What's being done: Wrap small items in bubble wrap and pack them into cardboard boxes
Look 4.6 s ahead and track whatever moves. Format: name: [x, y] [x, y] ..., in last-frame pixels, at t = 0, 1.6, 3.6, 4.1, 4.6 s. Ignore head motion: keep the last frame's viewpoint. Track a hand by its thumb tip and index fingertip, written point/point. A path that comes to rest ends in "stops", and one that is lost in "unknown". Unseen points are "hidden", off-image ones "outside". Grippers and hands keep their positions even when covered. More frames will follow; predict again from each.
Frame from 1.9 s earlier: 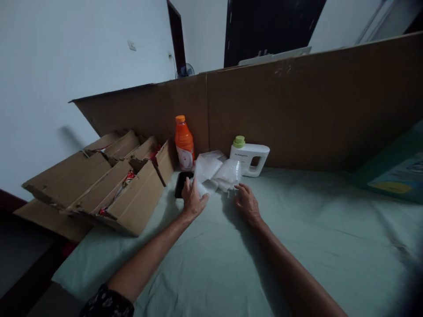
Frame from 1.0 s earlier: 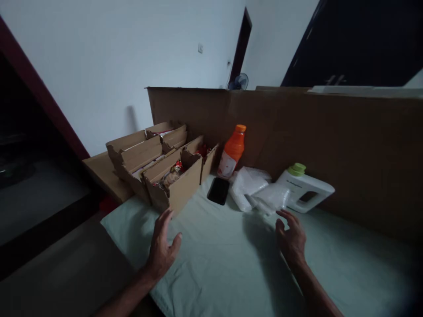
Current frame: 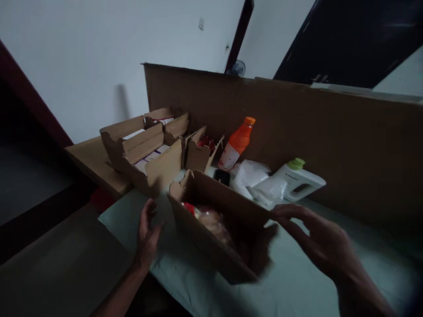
cardboard box with clear snack bag: [221, 229] [261, 245] hidden [266, 219] [277, 218]
long bubble wrap strip: hidden hidden [276, 179] [370, 285] [372, 287]
flat bubble wrap sheet: hidden [261, 185] [333, 283] stops
left hand: [161, 218]/[152, 200] [212, 251]/[206, 232] unknown
right hand: [275, 220]/[270, 217] [254, 176]/[255, 177] [290, 176]/[288, 173] [384, 311]/[389, 312] [301, 265]/[303, 246]

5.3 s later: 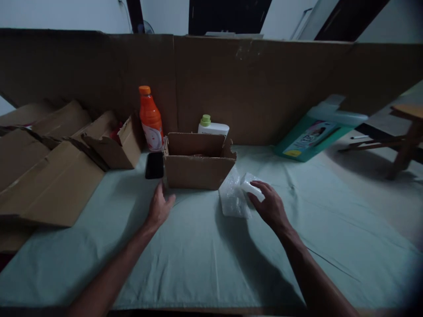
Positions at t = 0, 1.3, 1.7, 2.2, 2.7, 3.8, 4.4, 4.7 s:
long bubble wrap strip: [254, 188] [167, 253] [171, 263] [172, 289] [172, 291] [176, 254] [172, 254] [172, 246]
left hand: [173, 195]/[167, 180] [158, 254]/[160, 249] [145, 308]/[153, 299] outside [155, 309]/[170, 310] [167, 270]/[174, 260] [167, 266]/[173, 248] [170, 265]/[171, 246]
right hand: [246, 192]/[245, 181] [195, 240]/[193, 229] [202, 193]/[202, 195] [188, 215]/[182, 207] [193, 296]/[180, 276] [197, 284]/[191, 271] [193, 276]/[188, 260] [188, 262]/[179, 253]

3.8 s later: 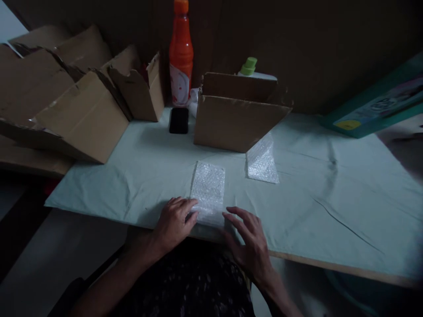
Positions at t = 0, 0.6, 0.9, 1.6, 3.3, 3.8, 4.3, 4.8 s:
cardboard box with clear snack bag: [238, 114] [238, 114] [238, 114] [238, 114] [241, 116] [242, 107] [240, 120] [213, 166]
long bubble wrap strip: [208, 197] [205, 197] [203, 191] [204, 202] [245, 81] [215, 104] [216, 103] [179, 148]
left hand: [195, 211]/[201, 204] [196, 207]/[202, 194] [198, 207]/[200, 192] [192, 202]/[193, 185] [212, 131]/[217, 125] [214, 121]/[205, 92] [211, 132]/[202, 112] [177, 189]/[171, 173]
right hand: [223, 225]/[220, 214] [220, 219]/[218, 205] [215, 207]/[207, 199] [209, 207]/[213, 202] [270, 76]/[255, 75] [225, 103]/[208, 98] [265, 136]/[267, 126] [248, 193]/[252, 176]

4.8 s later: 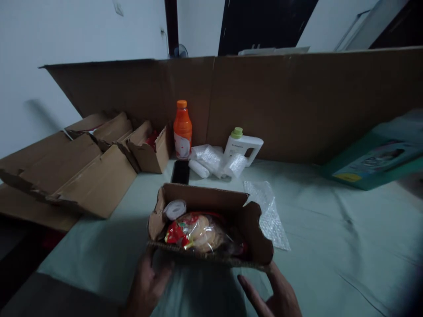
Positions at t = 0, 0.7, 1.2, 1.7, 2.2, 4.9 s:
cardboard box with clear snack bag: [208, 229] [171, 224] [177, 223] [181, 222] [186, 221] [413, 298]
long bubble wrap strip: [175, 210] [153, 213] [155, 213] [156, 213] [157, 213] [334, 300]
flat bubble wrap sheet: [268, 214] [268, 214] [256, 205] [236, 182] [232, 187] [232, 187]
left hand: [170, 259]/[166, 236] [156, 259]/[145, 239] unknown
right hand: [246, 272]/[248, 249] [222, 257]/[227, 223] [247, 220]/[246, 223] [235, 197]/[232, 192] [237, 200]/[235, 192] unknown

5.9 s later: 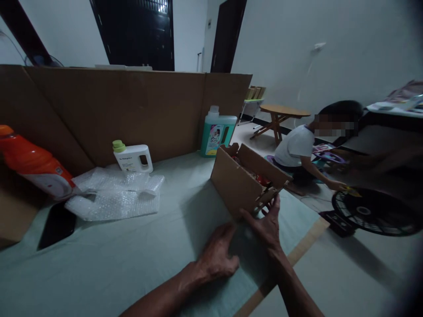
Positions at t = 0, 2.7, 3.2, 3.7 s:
cardboard box with clear snack bag: [246, 182] [102, 161] stops
cardboard box with red packet: [15, 207] [15, 207] [15, 207] [0, 200]

